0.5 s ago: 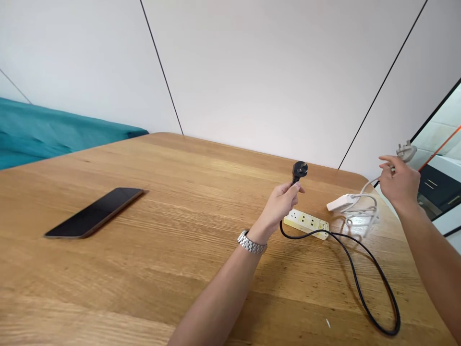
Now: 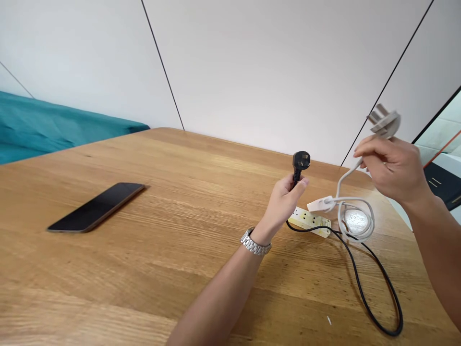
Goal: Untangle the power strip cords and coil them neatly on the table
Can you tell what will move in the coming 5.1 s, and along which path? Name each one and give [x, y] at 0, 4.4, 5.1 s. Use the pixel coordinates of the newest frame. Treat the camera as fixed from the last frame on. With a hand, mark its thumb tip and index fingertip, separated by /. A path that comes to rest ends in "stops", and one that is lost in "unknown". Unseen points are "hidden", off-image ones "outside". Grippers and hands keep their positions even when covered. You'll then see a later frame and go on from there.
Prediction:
yellow power strip with black cord: [310, 222] [297, 205] [296, 202]
white power strip with white cord: [322, 205] [408, 238] [414, 240]
left hand: [309, 179]/[307, 185] [144, 121]/[151, 139] [316, 215]/[304, 217]
right hand: [365, 153]/[353, 159] [327, 199]/[330, 205] [316, 187]/[313, 196]

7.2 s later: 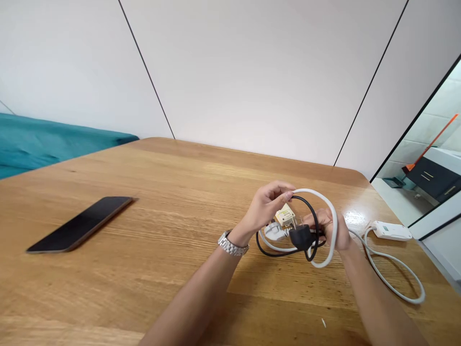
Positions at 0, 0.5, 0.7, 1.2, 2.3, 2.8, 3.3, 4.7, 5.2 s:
yellow power strip with black cord: [285, 216] [284, 208] [281, 203] [284, 212] [274, 201] [266, 191] [208, 177] [179, 186] [179, 186]
white power strip with white cord: [392, 232] [403, 232] [401, 233] [390, 230] [292, 202] [289, 193] [234, 169] [192, 173] [192, 173]
left hand: [294, 193]/[294, 191] [310, 224]/[313, 201] [311, 203]/[302, 225] [280, 185]/[279, 192] [286, 248]/[299, 215] [291, 212]/[291, 202] [245, 177]/[239, 176] [268, 218]/[257, 231] [257, 213]/[248, 225]
right hand: [324, 208]/[306, 242] [323, 192]/[307, 204] [314, 205]/[294, 221] [378, 215]/[388, 212] [310, 210]/[306, 212] [384, 224]/[371, 238] [377, 222]/[369, 238] [346, 223]/[357, 238] [350, 223]/[357, 240]

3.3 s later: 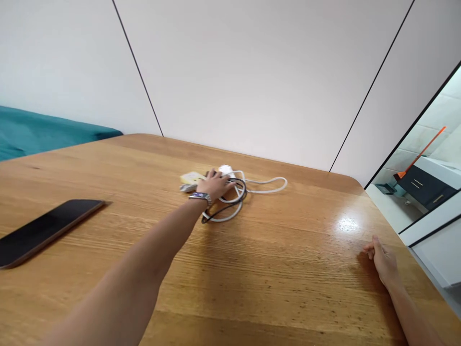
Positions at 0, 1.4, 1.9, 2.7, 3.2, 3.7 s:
yellow power strip with black cord: [196, 181] [160, 191] stops
white power strip with white cord: [225, 173] [177, 176] stops
left hand: [238, 181]/[231, 180] [260, 227]/[248, 241] [248, 221]/[237, 235] stops
right hand: [373, 234]/[364, 250] [342, 233]/[353, 250] [346, 233]/[353, 251] [345, 233]/[352, 251] [349, 229]/[354, 246] [344, 231]/[353, 248]

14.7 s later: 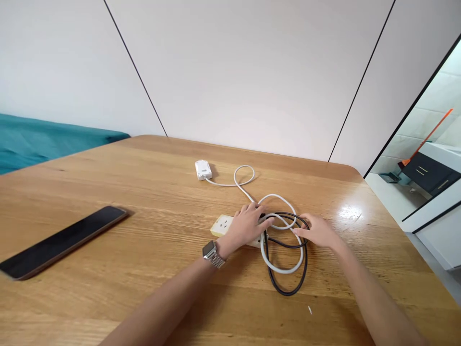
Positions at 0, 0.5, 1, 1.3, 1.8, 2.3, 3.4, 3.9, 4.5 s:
yellow power strip with black cord: [236, 230] [249, 231] [248, 230] [243, 230] [235, 228] [235, 229] [243, 232] stops
left hand: [270, 217]/[268, 206] [262, 217]/[265, 213] [274, 197]/[271, 196] [276, 201]/[278, 197] [289, 213]/[294, 208] [281, 209]/[281, 198] [262, 222]/[273, 212] [270, 234]/[283, 223] [287, 209]/[281, 210]
right hand: [297, 228]/[299, 224] [297, 208]/[299, 215] [309, 205]/[301, 212] [305, 204]/[297, 204] [305, 198]/[295, 204] [305, 206]/[300, 205] [403, 190]/[395, 192] [421, 204]/[383, 206] [295, 240]/[293, 239]

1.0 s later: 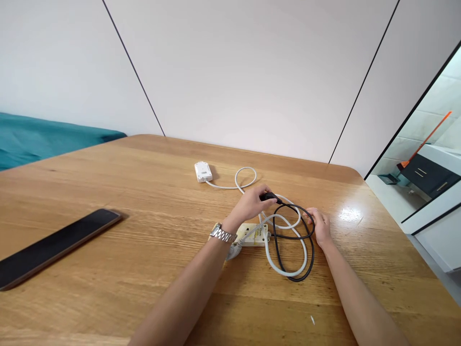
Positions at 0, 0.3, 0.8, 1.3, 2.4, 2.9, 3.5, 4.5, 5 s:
yellow power strip with black cord: [249, 235] [243, 234] [235, 233] [235, 233] [244, 236] [243, 241] [245, 237] [246, 234] [240, 235]
left hand: [276, 200]/[272, 199] [277, 203]/[279, 199] [291, 216]/[296, 211] [283, 212]/[282, 201] [263, 226]/[273, 215] [271, 238]/[284, 227] [289, 213]/[283, 214] [282, 208]/[280, 218] [275, 226]/[283, 217]
right hand: [311, 209]/[303, 215] [306, 207]/[299, 207] [307, 201]/[297, 207] [306, 209]/[301, 208] [409, 195]/[401, 197] [438, 213]/[394, 213] [297, 245]/[295, 243] [291, 227]/[290, 230] [282, 226]/[283, 236]

